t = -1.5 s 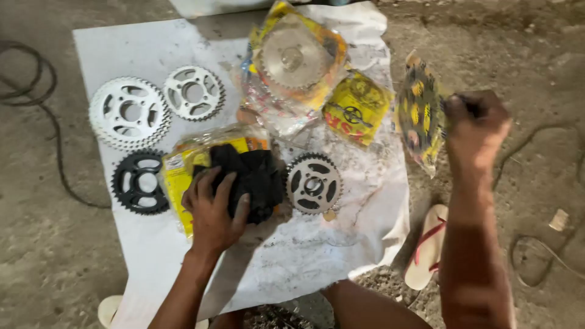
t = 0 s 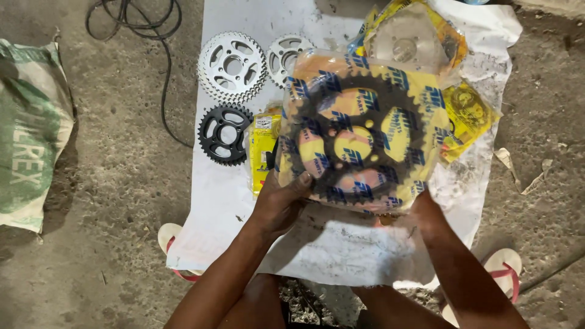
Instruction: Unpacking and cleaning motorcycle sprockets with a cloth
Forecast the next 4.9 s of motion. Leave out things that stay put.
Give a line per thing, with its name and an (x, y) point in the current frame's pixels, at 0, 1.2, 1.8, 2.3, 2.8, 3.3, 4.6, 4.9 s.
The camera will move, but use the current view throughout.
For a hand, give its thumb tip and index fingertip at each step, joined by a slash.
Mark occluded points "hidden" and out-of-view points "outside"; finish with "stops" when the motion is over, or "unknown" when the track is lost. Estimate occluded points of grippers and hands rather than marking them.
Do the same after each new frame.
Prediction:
black cloth: hidden (415, 128) (292, 133) (290, 116) (273, 132) (272, 115) (283, 114) (304, 110)
yellow and orange Fortune sprocket packet: (360, 135) (297, 151) (288, 162) stops
left hand: (308, 172)/(315, 155) (270, 172)/(275, 165) (265, 201)/(255, 195) (269, 200)/(266, 204) (262, 199)/(257, 198) (262, 198)/(263, 209) (267, 215)/(272, 216) (268, 208)/(274, 211)
right hand: (379, 195)/(384, 178) (423, 150)/(427, 139) (315, 151)/(301, 123) (303, 132)/(304, 106) (293, 154)/(268, 135) (259, 131)/(261, 113) (287, 134)/(284, 115) (314, 131)/(314, 117)

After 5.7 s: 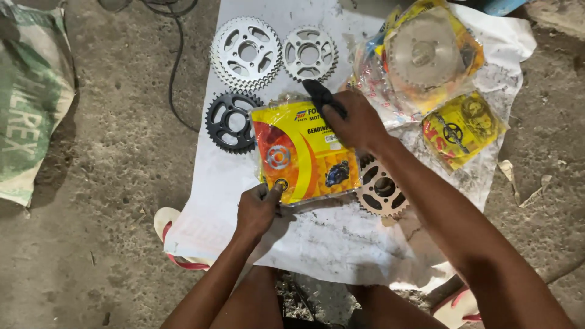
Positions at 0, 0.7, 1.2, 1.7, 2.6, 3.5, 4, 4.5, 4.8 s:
black cloth: (324, 97) (300, 136) (353, 84) (308, 166) (323, 166) (372, 187) (377, 185) (402, 168) (374, 133)
yellow and orange Fortune sprocket packet: (305, 152) (305, 154) (306, 147) (301, 145) (303, 144) (307, 151) (309, 151) (326, 177) (320, 155)
left hand: (280, 186)/(280, 204) (280, 188)/(280, 205) (276, 189)/(281, 201) (272, 198)/(277, 207) (278, 194)/(279, 204) (284, 205)/(281, 198) (281, 199)/(282, 200) (270, 164)/(266, 165) (268, 124)/(268, 124)
right hand: (326, 113)/(329, 110) (300, 161)/(286, 144) (350, 98)/(358, 79) (299, 197)/(296, 175) (311, 195)/(310, 172) (360, 186)/(367, 194) (365, 188)/(372, 197) (402, 155)/(397, 159) (370, 118)/(374, 128)

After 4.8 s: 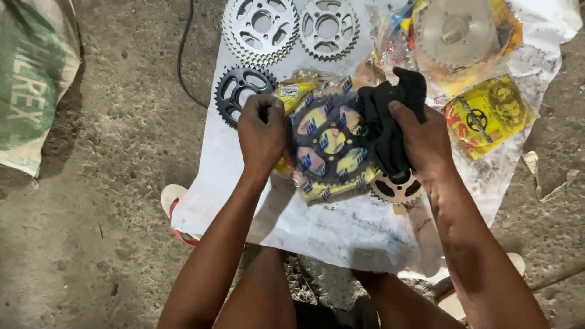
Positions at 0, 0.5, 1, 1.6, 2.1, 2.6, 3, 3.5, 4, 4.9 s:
black cloth: (391, 121) (329, 133) (328, 156) (294, 113) (310, 173) (340, 97) (382, 167) (383, 189) (409, 160) (392, 171)
left hand: (279, 105)/(279, 105) (300, 189)/(299, 204) (297, 187)/(293, 204) (289, 180)/(285, 197) (290, 178)/(287, 197) (291, 179)/(290, 200) (296, 184)/(296, 203) (290, 186)/(282, 205) (290, 139)/(283, 157) (338, 154)/(333, 122)
right hand: (389, 104)/(392, 115) (317, 173)/(308, 138) (321, 194)/(313, 172) (280, 148)/(274, 120) (306, 206)/(294, 179) (327, 132)/(326, 96) (367, 175)/(375, 161) (376, 191)/(378, 201) (396, 146)/(399, 149) (394, 155)/(391, 158)

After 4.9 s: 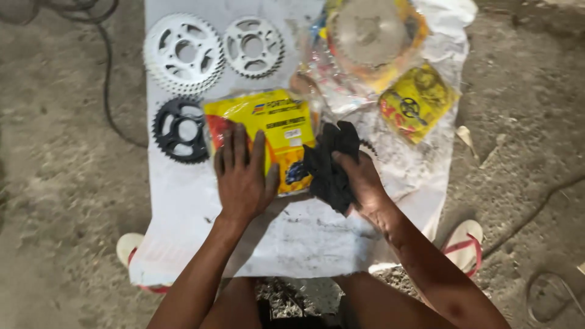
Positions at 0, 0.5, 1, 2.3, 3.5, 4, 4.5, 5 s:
black cloth: (333, 164) (379, 149) (357, 163) (357, 163) (357, 163) (357, 163) (342, 151) (357, 141)
yellow and orange Fortune sprocket packet: (263, 142) (265, 142) (267, 140) (265, 142) (206, 120) stops
yellow TSR sprocket packet: (418, 102) (418, 102) (418, 102) (428, 132) (394, 126) (278, 146) (265, 151) (256, 149)
left hand: (275, 162)/(262, 133) (280, 160)/(266, 129) (284, 161)/(270, 129) (284, 161)/(270, 131) (322, 163)/(330, 158) (228, 140)/(238, 150) (217, 162)/(217, 150) (241, 182)/(214, 156)
right hand: (330, 150)/(330, 153) (380, 146)/(379, 151) (405, 136)/(417, 131) (462, 126)/(460, 137) (482, 130)/(470, 128) (325, 153)/(325, 153) (326, 190)/(335, 155) (375, 154)/(374, 116)

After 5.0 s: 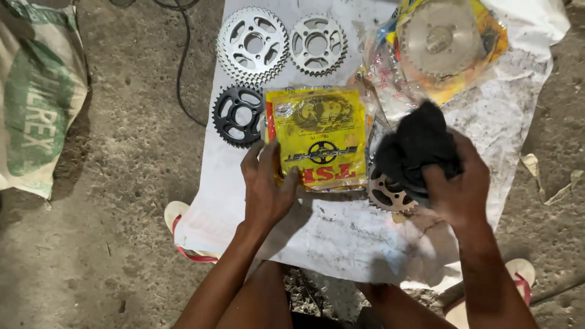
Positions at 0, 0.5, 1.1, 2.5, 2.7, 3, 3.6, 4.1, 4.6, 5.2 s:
black cloth: (419, 154) (309, 136) (311, 145) (307, 145) (299, 111) (305, 143) (292, 126) (309, 105) (391, 110) (327, 106)
yellow TSR sprocket packet: (320, 142) (299, 146) stops
left hand: (294, 173)/(275, 144) (297, 164)/(260, 131) (291, 169)/(260, 134) (294, 172)/(260, 144) (294, 167)/(261, 144) (293, 173)/(265, 144) (291, 168)/(261, 147) (298, 166)/(267, 147) (298, 169)/(256, 143) (300, 178)/(284, 174)
right hand: (434, 171)/(441, 132) (316, 167)/(314, 143) (303, 179)/(292, 152) (297, 169)/(295, 154) (294, 135)/(287, 117) (301, 170)/(293, 155) (287, 156)/(274, 137) (303, 128)/(303, 103) (388, 127)/(382, 128) (328, 132)/(336, 109)

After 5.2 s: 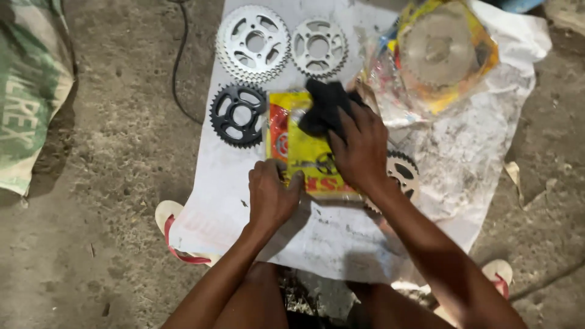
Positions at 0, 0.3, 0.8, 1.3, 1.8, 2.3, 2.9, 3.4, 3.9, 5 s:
black cloth: (329, 108) (332, 112) (315, 102) (320, 165) (357, 181) (382, 142) (415, 136) (311, 132) (296, 119) (334, 133)
yellow TSR sprocket packet: (322, 154) (327, 158) (324, 153) (323, 137) (335, 152) (316, 138) (321, 141) (308, 155) stops
left hand: (300, 177)/(284, 174) (305, 177)/(293, 173) (308, 194)/(308, 196) (301, 195)/(304, 210) (306, 198)/(307, 215) (285, 131)/(296, 137) (351, 193)/(342, 183) (320, 216)/(333, 194) (326, 215)/(336, 197) (295, 206)/(301, 176)
right hand: (329, 132)/(337, 110) (331, 135)/(340, 113) (318, 120)/(322, 97) (315, 193)/(300, 176) (380, 200)/(363, 182) (383, 160)/(380, 144) (410, 141)/(402, 145) (307, 161)/(290, 138) (284, 135)/(274, 127) (333, 157)/(325, 136)

